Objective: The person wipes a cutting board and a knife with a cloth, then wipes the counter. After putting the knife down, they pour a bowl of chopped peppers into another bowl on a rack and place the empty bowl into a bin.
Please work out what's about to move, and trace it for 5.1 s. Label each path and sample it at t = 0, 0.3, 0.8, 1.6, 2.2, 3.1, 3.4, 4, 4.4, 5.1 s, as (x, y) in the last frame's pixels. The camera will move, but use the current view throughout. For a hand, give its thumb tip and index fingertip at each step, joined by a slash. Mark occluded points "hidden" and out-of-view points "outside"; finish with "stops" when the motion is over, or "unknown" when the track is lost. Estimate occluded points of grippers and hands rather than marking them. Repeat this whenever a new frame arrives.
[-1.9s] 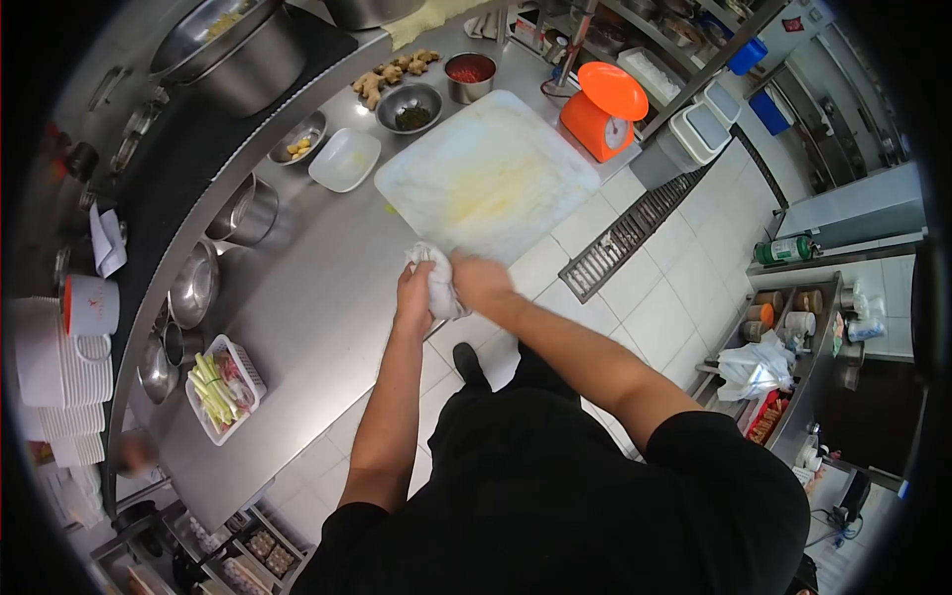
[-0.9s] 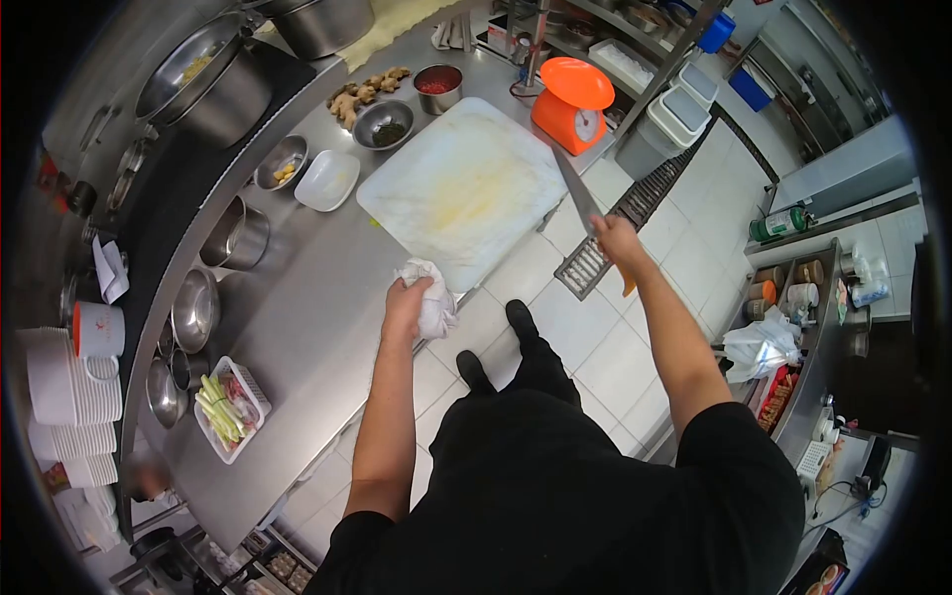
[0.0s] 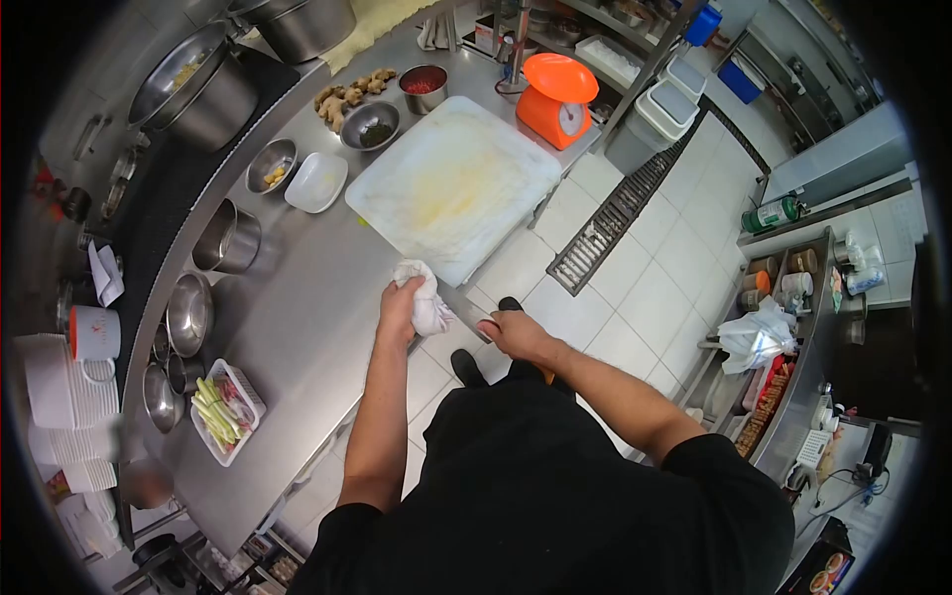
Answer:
white cloth: (424, 297) (417, 282) (411, 283) (401, 270) stops
knife with orange handle: (480, 323) (555, 230) (469, 264) (422, 220) (490, 148) (460, 209) (538, 197) (451, 266) (508, 224) (526, 197)
left hand: (422, 277)/(420, 273) (412, 262)/(408, 258) (403, 260)/(404, 256) (393, 250)/(393, 245) stops
right hand: (485, 323)/(498, 323) (554, 235)/(559, 254) (481, 273)/(489, 283) (447, 238)/(449, 230) (514, 158)/(517, 154) (478, 225)/(486, 224) (555, 220)/(561, 216) (483, 283)/(486, 276) (530, 253)/(532, 244) (541, 221)/(547, 217)

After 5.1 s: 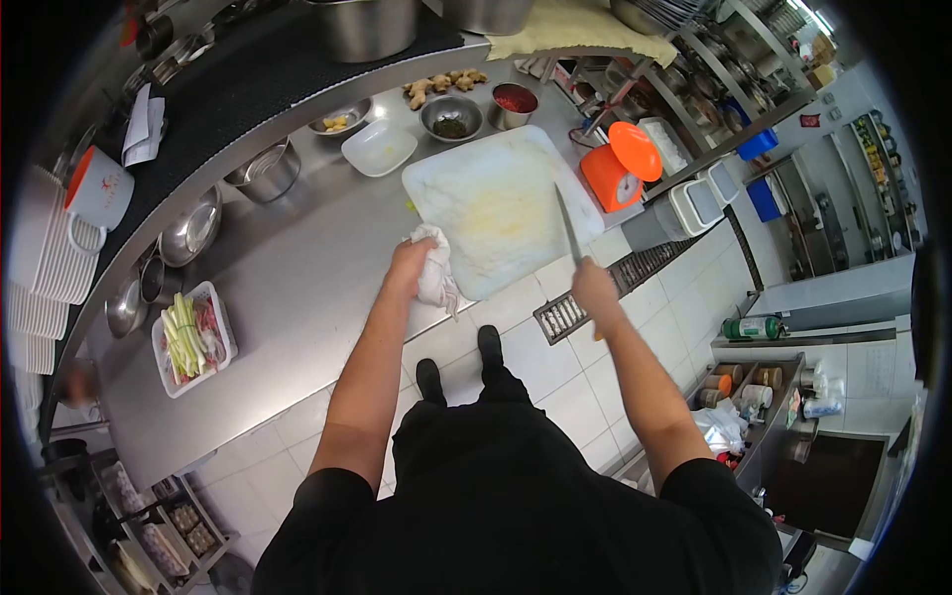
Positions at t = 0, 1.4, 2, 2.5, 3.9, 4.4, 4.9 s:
white cloth: (434, 268) (425, 247) (426, 246) (428, 252) (424, 239) (419, 230) (418, 228)
knife with orange handle: (573, 244) (562, 222) (579, 225) (536, 238) (570, 189) (490, 218) (462, 223)
left hand: (436, 242)/(436, 241) (426, 219)/(424, 219) (425, 221)/(426, 220) (426, 229)/(426, 226) (424, 215)/(424, 216) (417, 208)/(418, 210) (418, 204)/(418, 206)
right hand: (579, 270)/(584, 268) (566, 250)/(569, 246) (581, 252)/(583, 248) (550, 266)/(552, 264) (572, 214)/(576, 214) (510, 241)/(510, 239) (477, 249)/(478, 246)

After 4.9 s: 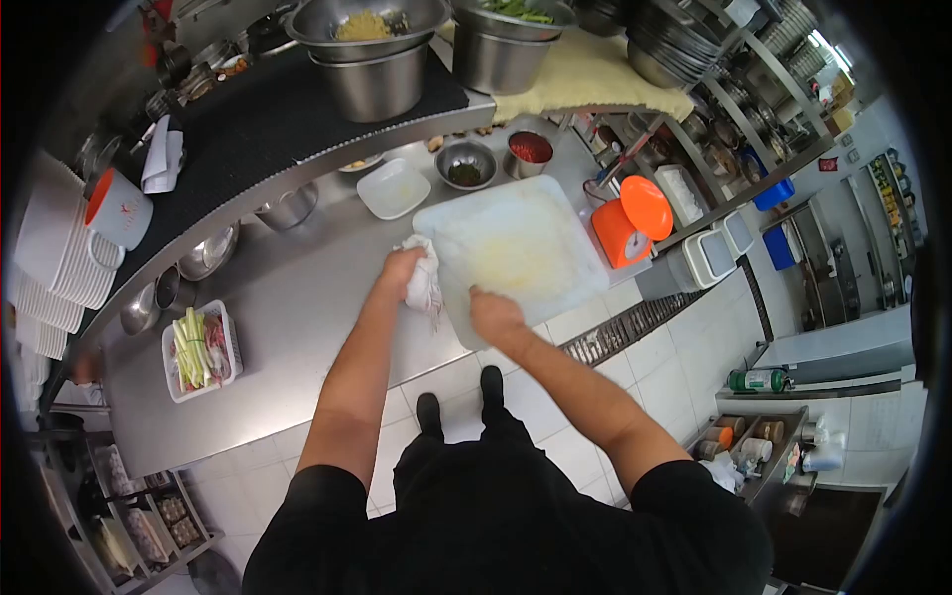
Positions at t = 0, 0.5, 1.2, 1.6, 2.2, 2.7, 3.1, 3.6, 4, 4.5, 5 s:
knife with orange handle: (466, 275) (538, 240) (498, 253) (546, 241) (544, 257) (466, 291) (525, 258) (564, 241) (533, 264) (470, 299) (482, 303)
right hand: (478, 302)/(480, 298) (544, 264)/(546, 260) (515, 278)/(514, 274) (555, 266)/(556, 264) (554, 282)/(554, 278) (486, 318)/(487, 312) (534, 284)/(537, 281) (564, 270)/(566, 264) (546, 287)/(546, 284) (494, 325)/(492, 321) (495, 332)/(496, 326)

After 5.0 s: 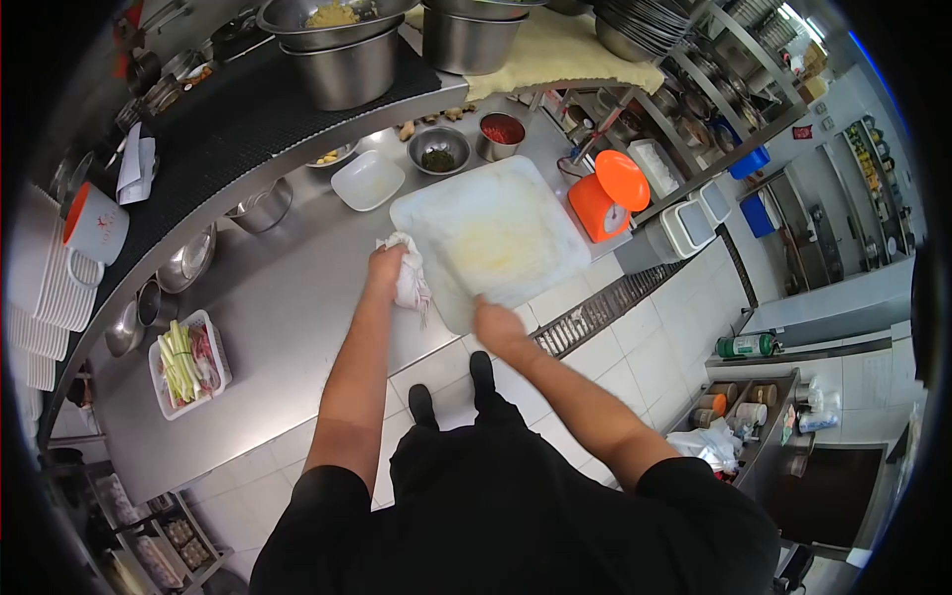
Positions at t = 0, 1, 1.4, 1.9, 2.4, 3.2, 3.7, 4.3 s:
white cloth: (409, 272) (418, 290) stops
knife with orange handle: (466, 286) (539, 256) (468, 294) (455, 307) (480, 276) (477, 277) (458, 301) (463, 294)
right hand: (482, 314)/(482, 308) (547, 281)/(550, 281) (494, 319)/(492, 312) (472, 329)/(476, 326) (497, 306)/(499, 299) (493, 301)/(498, 300) (482, 321)/(481, 314) (492, 321)/(491, 314)

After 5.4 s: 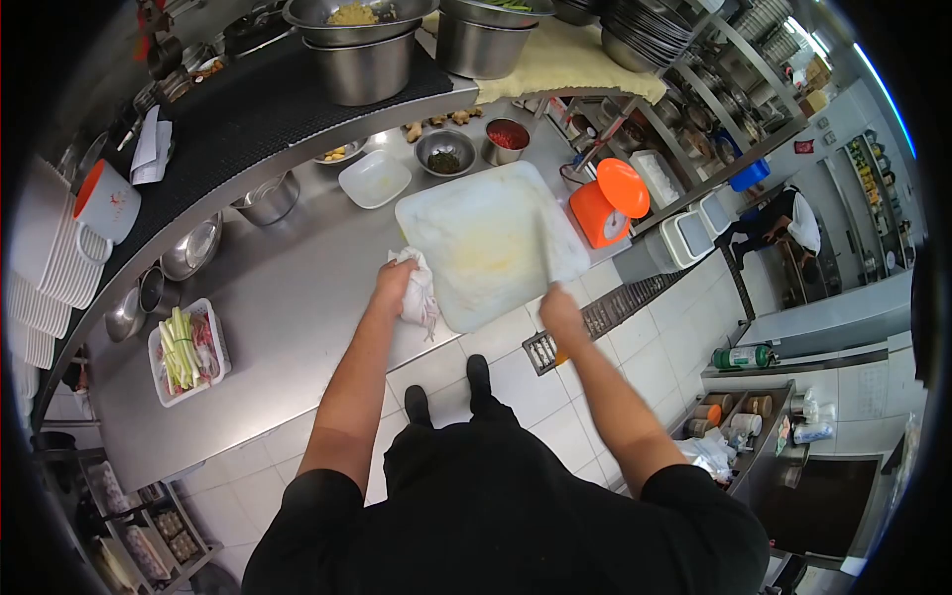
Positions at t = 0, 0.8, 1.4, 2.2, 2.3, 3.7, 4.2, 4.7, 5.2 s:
white cloth: (418, 289) (430, 311) (430, 313) (428, 313) (426, 315) (408, 304) (373, 289) (342, 304) (330, 290)
knife with orange handle: (549, 271) (473, 334) (495, 338) (479, 351) (484, 349) (407, 303) (445, 351) (525, 337) (517, 318)
left hand: (416, 264)/(417, 261) (429, 290)/(430, 285) (429, 291)/(431, 287) (427, 294)/(430, 287) (422, 294)/(425, 288) (401, 294)/(407, 283) (370, 269)/(378, 264) (330, 298)/(323, 283) (347, 306)/(328, 282)
right hand: (546, 297)/(553, 293) (494, 357)/(498, 353) (512, 364)/(514, 363) (495, 377)/(502, 375) (500, 372)/(509, 373) (414, 329)/(417, 337) (461, 361)/(470, 371) (538, 356)/(544, 367) (533, 340)/(537, 351)

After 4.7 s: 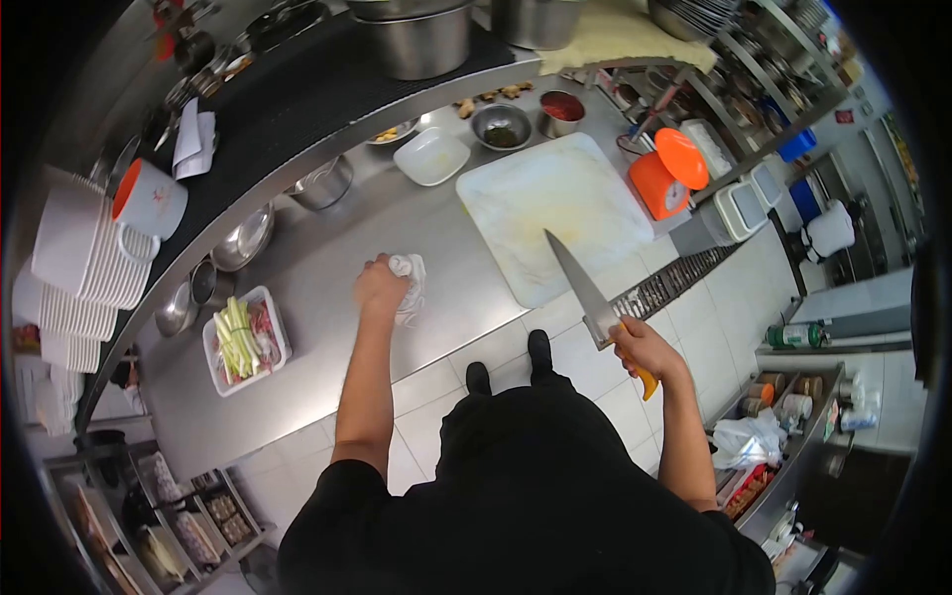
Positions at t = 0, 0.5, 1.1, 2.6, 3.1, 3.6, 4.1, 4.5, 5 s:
white cloth: (408, 283) (395, 269) (354, 240) (312, 265) (315, 286) (341, 372) (516, 332) (348, 291) (306, 242)
knife with orange handle: (598, 311) (590, 292) (620, 303) (616, 271) (618, 279) (592, 270) (612, 279) (653, 286) (664, 297)
left hand: (395, 278)/(387, 263) (413, 285)/(393, 261) (363, 248)/(348, 239) (319, 277)/(300, 265) (322, 300)/(312, 284) (351, 381)/(334, 371) (520, 347)/(514, 325) (354, 295)/(335, 291) (310, 236)/(291, 239)
right hand: (612, 330)/(617, 342) (606, 315)/(610, 326) (631, 324)/(633, 337) (628, 290)/(630, 303) (631, 300)/(632, 312) (603, 289)/(607, 300) (622, 297)/(625, 309) (660, 306)/(661, 318) (671, 318)/(672, 331)

